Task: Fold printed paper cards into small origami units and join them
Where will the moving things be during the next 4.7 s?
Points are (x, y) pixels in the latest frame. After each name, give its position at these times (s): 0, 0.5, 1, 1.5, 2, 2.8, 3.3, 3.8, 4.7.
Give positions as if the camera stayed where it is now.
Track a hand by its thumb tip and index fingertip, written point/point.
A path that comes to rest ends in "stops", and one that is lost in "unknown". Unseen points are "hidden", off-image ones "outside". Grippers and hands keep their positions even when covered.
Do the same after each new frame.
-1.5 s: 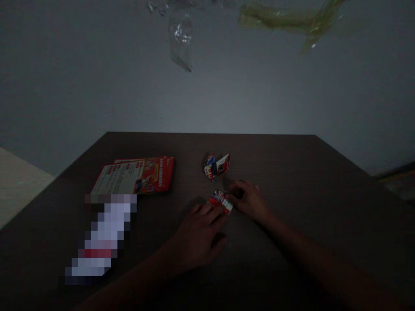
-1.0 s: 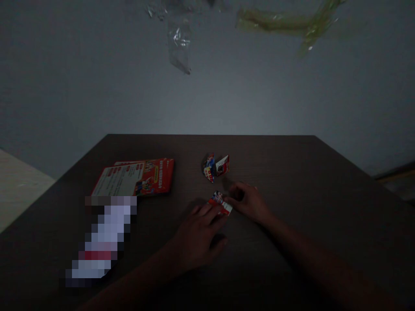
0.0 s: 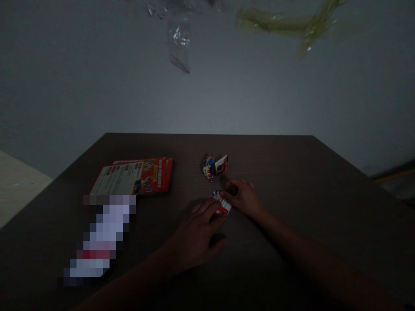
right hand: (222, 192)/(226, 191) (221, 190)/(226, 191) (220, 184)/(228, 191) (229, 196)/(230, 195) (224, 192)/(226, 191) (231, 198)/(232, 197) (226, 194)/(228, 194) (216, 187)/(220, 188) (234, 199)/(234, 198)

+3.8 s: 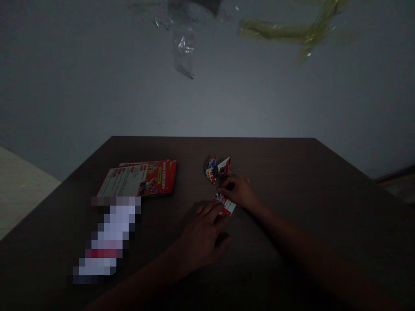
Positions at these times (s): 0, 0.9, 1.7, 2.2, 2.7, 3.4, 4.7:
left hand: (229, 240)/(232, 218) (229, 240)/(232, 220) (230, 240)/(234, 217) (229, 239)/(232, 217) (222, 230)/(224, 223) (216, 222)/(223, 211) (224, 226)/(225, 211)
right hand: (219, 189)/(223, 190) (236, 201)/(237, 200) (228, 195)/(228, 195) (220, 191)/(222, 191) (228, 204)/(229, 204) (231, 206)/(232, 205) (234, 215)/(233, 208)

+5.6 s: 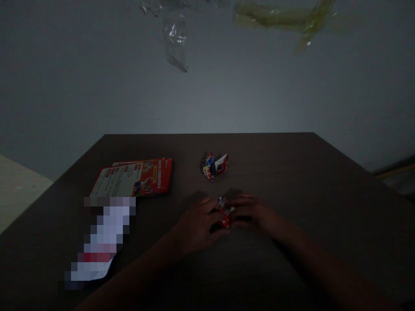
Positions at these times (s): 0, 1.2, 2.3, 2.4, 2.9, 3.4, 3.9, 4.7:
left hand: (228, 232)/(228, 223) (210, 216)/(211, 216) (215, 213)/(214, 212) (219, 215)/(218, 213) (220, 214)/(220, 214) (217, 211)/(216, 215) (214, 207)/(212, 211) (214, 207)/(211, 210)
right hand: (232, 228)/(227, 222) (235, 219)/(233, 220) (232, 209)/(230, 212) (231, 213)/(228, 213) (229, 214)/(225, 213) (229, 211)/(232, 216) (229, 205)/(232, 211) (230, 204)/(232, 209)

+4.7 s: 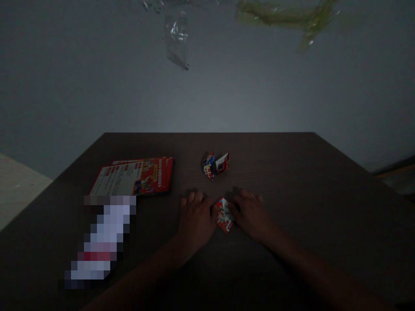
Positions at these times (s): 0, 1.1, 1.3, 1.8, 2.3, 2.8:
left hand: (215, 206)/(211, 209) (217, 206)/(211, 209) (217, 206)/(211, 211) (217, 206)/(210, 211) (217, 208)/(224, 200) (220, 209)/(223, 200)

